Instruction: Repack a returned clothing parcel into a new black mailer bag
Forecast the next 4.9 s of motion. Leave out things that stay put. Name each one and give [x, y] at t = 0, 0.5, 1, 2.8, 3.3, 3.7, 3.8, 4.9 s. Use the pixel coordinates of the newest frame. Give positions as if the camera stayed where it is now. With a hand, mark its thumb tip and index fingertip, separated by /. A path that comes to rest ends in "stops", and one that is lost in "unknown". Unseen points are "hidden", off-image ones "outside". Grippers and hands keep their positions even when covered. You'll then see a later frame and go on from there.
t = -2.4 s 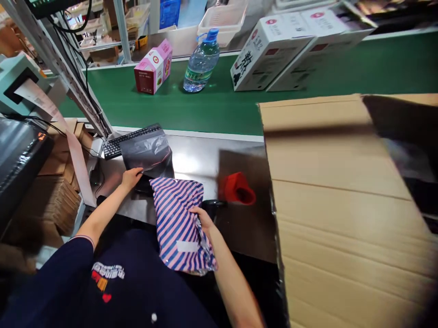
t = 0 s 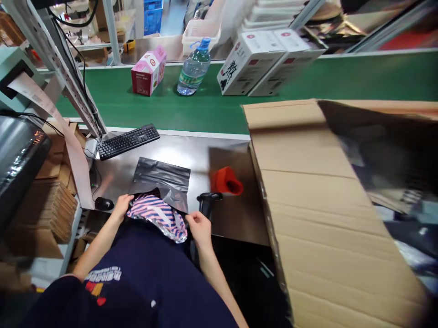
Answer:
new black mailer bag: [161, 185] [186, 139] [169, 167] [160, 178] [162, 177] [160, 182] [160, 182] [161, 178]
thin adhesive liner strip: hidden [192, 130] [162, 196] hidden hidden hidden hidden hidden
left hand: [133, 195]/[134, 199] [145, 114]/[142, 120] [148, 190]/[142, 195] [124, 198]/[128, 188] [127, 198]/[139, 194] [127, 206]/[135, 200] [128, 204]/[135, 200] [147, 202]/[147, 190]
right hand: [187, 213]/[191, 219] [244, 131]/[252, 136] [184, 196]/[183, 192] unknown

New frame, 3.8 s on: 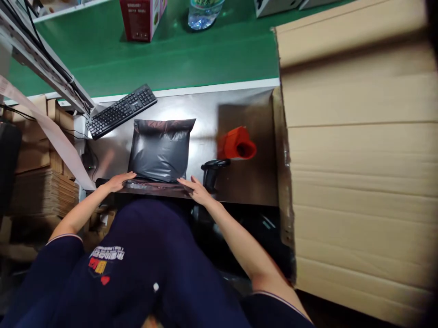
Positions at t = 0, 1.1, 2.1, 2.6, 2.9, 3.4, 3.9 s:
new black mailer bag: [160, 156] [161, 151] [164, 148] [164, 148] [164, 150] [160, 150] [160, 150]
white shipping label: hidden hidden outside outside [84, 93] [169, 158] [198, 148]
left hand: [129, 183]/[136, 177] [148, 178]/[148, 166] outside outside [103, 110]/[102, 113] [165, 180]/[161, 178] [159, 198]/[158, 190]
right hand: [183, 187]/[176, 181] [161, 179]/[160, 169] unknown

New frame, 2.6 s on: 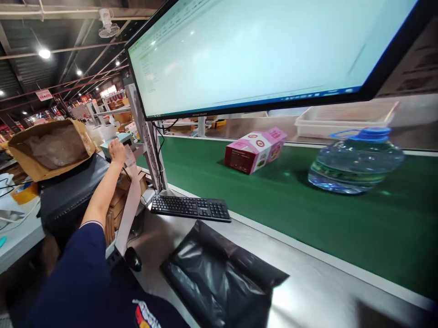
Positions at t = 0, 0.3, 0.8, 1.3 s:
new black mailer bag: [220, 276] [217, 281] [211, 275] [211, 275]
white shipping label: [129, 156] [169, 184] [216, 293] outside
left hand: [120, 145]/[123, 145] [174, 200]/[172, 201] [197, 312]/[193, 306] outside

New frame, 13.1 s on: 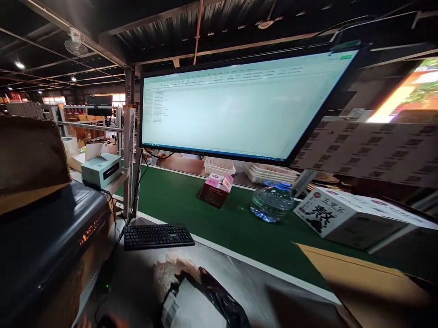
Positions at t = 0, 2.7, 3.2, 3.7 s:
crumpled black parcel with white label: [197, 299] [197, 299] outside outside

